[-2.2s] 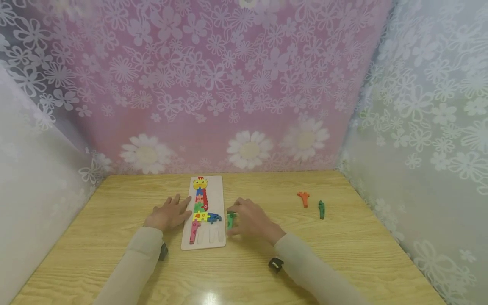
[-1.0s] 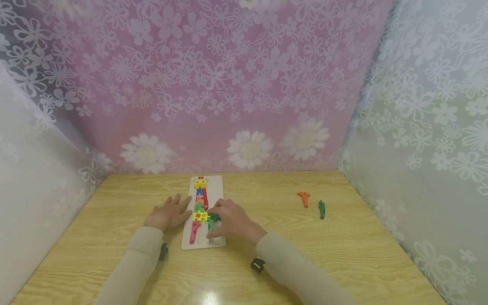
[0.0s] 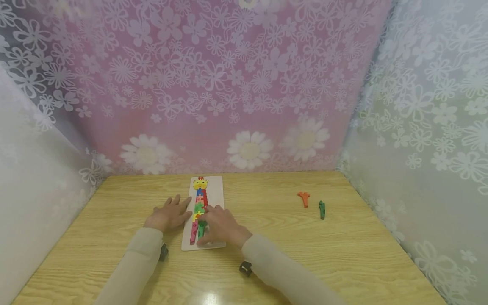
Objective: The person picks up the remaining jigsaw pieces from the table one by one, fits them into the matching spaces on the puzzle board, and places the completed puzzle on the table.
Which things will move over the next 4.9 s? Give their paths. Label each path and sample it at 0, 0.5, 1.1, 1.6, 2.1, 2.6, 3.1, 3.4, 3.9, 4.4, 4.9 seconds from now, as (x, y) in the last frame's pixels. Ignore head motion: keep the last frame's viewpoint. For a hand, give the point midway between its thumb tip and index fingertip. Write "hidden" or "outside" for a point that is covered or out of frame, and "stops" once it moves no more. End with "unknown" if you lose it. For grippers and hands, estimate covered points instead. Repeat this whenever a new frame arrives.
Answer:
right hand: (202, 232) (202, 232) (203, 232) (203, 232) (221, 221) (252, 209) (272, 201) (281, 199) (299, 196) (305, 200) (300, 200)

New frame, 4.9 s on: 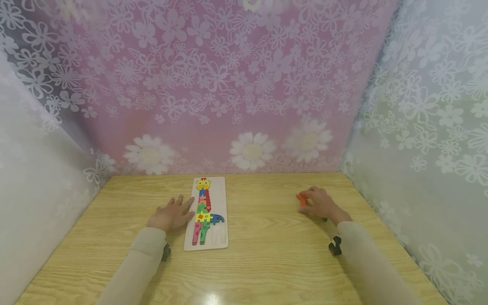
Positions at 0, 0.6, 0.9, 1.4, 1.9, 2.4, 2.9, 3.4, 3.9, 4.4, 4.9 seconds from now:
orange puzzle leg piece: (303, 201) (282, 199) (273, 200) (259, 204) (251, 209) (240, 215) (230, 219) (226, 222) (222, 224) (217, 226) (215, 229)
right hand: (303, 202) (284, 201) (275, 203) (261, 207) (252, 213) (240, 218) (231, 221) (227, 225) (223, 227) (218, 229) (216, 231)

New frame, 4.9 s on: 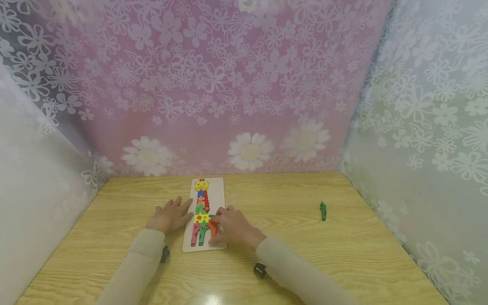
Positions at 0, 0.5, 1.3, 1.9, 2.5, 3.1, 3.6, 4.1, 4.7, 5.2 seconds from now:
dark green puzzle leg piece: (323, 211) (323, 211) (323, 211) (323, 211) (323, 211) (323, 209) (322, 211) (314, 211) (307, 210) (304, 211)
right hand: (214, 232) (213, 233) (217, 231) (269, 210) (309, 202) (320, 210) (323, 213) (315, 212) (308, 210) (305, 211)

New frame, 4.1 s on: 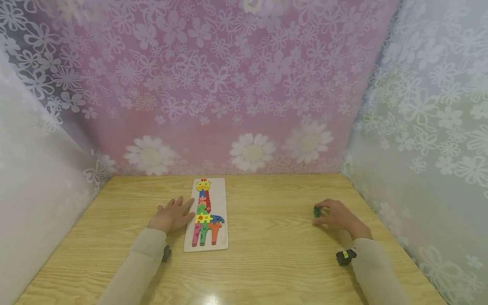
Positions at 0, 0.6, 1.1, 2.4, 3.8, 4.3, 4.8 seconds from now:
dark green puzzle leg piece: (316, 213) (309, 211) (306, 212) (260, 212) (223, 231) (223, 231) hidden
right hand: (317, 214) (310, 212) (307, 212) (261, 213) (224, 233) (224, 233) unknown

